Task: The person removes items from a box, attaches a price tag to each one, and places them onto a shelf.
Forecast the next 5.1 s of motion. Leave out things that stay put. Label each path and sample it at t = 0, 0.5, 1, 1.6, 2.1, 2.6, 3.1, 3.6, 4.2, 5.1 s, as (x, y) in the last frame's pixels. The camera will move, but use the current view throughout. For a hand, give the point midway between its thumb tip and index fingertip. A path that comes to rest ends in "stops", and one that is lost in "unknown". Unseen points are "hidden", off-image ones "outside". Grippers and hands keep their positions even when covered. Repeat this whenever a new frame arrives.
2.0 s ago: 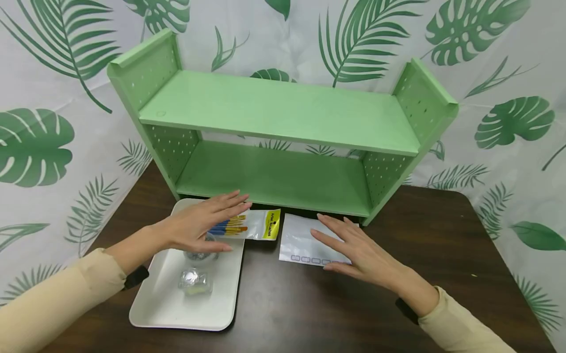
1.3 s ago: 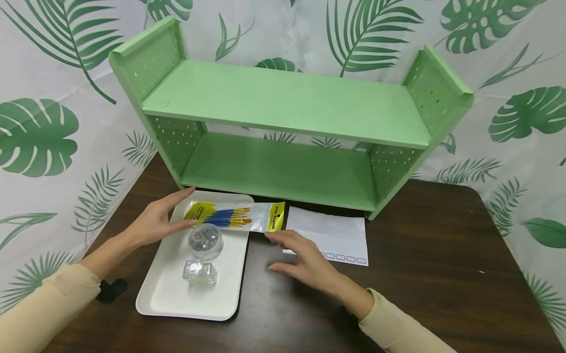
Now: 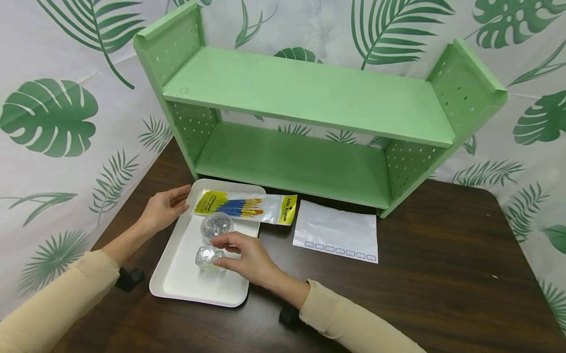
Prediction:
clear glass perfume bottle: (210, 259) (209, 258) (209, 259) (209, 259) (212, 259) (232, 246) (299, 246) (323, 255) (328, 257) (328, 259)
right hand: (216, 253) (213, 253) (212, 254) (211, 255) (214, 252) (242, 234) (310, 234) (335, 244) (340, 249) (340, 253)

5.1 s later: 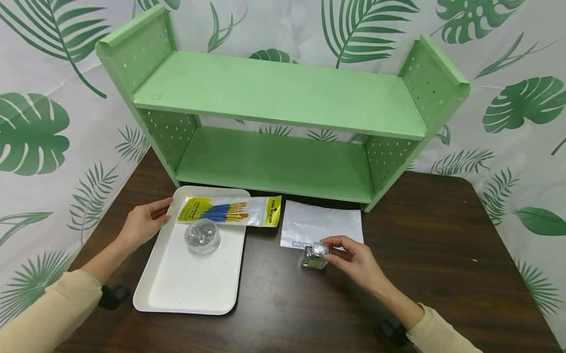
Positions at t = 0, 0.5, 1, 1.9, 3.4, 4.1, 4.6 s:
left hand: (173, 208) (173, 208) (174, 208) (174, 208) (273, 207) (286, 211) (289, 213)
right hand: (326, 251) (347, 240) (369, 229) (363, 223) stops

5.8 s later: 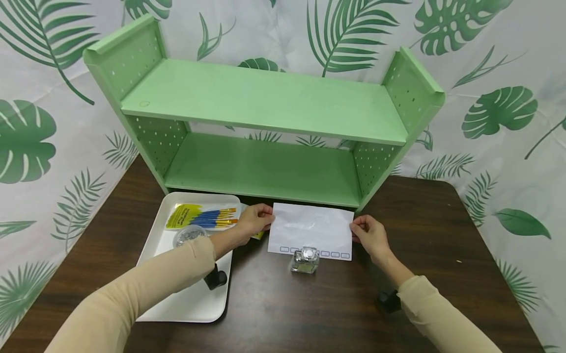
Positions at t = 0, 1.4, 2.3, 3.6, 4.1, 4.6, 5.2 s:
white sheet of price labels: (311, 231) (316, 217) (315, 217) (314, 229) stops
small blue-bordered price sticker: (285, 249) (285, 231) (286, 234) (275, 235) (291, 261) (307, 271) (307, 268)
left hand: (277, 216) (285, 229) (285, 233) (273, 237) (288, 260) (303, 272) (304, 269)
right hand: (355, 225) (356, 219) (356, 220) (356, 225) (360, 229) (321, 271) (316, 271)

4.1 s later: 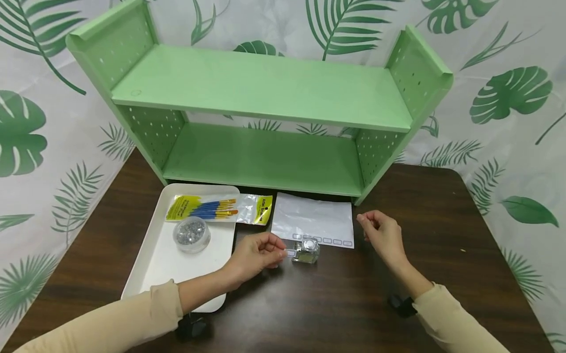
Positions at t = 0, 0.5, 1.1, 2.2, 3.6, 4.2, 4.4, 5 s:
small blue-bordered price sticker: (291, 253) (308, 263) (308, 260) stops
left hand: (288, 253) (303, 264) (304, 261) (305, 258) (305, 259) (304, 257) (302, 256) (300, 253)
right hand: (361, 220) (321, 263) (317, 263) (317, 260) (318, 258) stops

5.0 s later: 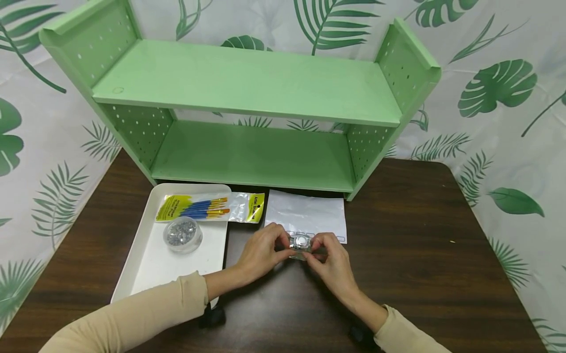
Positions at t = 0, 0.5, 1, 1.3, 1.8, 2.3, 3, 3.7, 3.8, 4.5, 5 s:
clear glass perfume bottle: (300, 247) (299, 249) (299, 248) (299, 248) (299, 249) (298, 253) (300, 219) (306, 100) (304, 86) (293, 79) (292, 79)
small blue-bordered price sticker: (299, 254) hidden hidden hidden hidden hidden (302, 220) (308, 96) (305, 83) (296, 74) (294, 75)
left hand: (293, 250) (294, 247) (297, 244) (297, 246) (298, 248) (298, 250) (301, 213) (303, 87) (300, 74) (293, 62) (291, 63)
right hand: (312, 252) (352, 207) (394, 149) (387, 149) stops

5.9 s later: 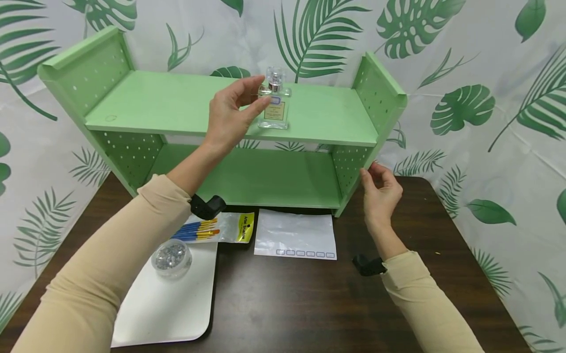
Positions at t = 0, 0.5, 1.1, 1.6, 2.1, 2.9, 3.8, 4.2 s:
left hand: (270, 89) (264, 91) (233, 116) (205, 153) (166, 187) (141, 212) (140, 221) (138, 222)
right hand: (367, 167) (368, 168) (366, 166) (367, 166) (367, 166) (368, 168) (264, 209) (216, 233)

